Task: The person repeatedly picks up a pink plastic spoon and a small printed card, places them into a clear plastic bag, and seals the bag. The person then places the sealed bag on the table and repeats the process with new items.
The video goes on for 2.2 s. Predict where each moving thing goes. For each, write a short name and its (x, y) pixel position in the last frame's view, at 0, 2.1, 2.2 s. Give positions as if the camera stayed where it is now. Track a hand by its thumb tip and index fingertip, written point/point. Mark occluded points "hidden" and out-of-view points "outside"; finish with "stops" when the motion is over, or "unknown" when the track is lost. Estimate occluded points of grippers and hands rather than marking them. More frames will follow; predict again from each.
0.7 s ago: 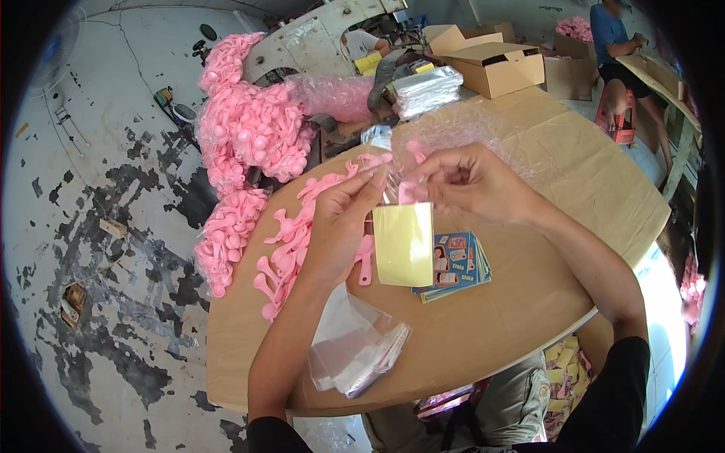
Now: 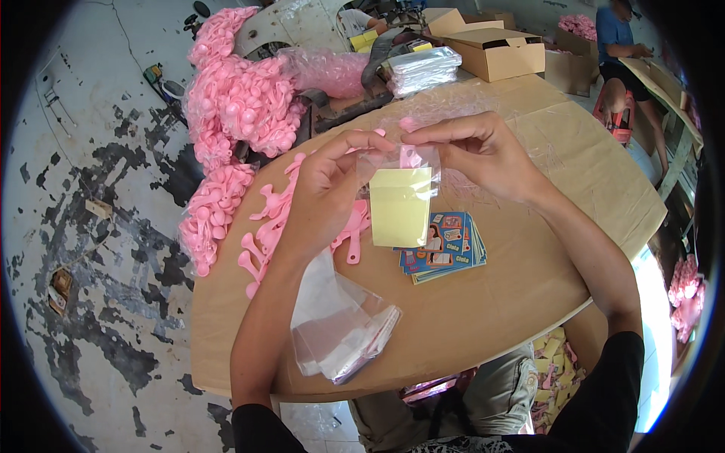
left hand: (376, 160)/(389, 148) (334, 347)/(323, 300) (334, 346)/(323, 300)
right hand: (430, 153)/(403, 138) (354, 291)/(370, 270) (354, 292)/(370, 272)

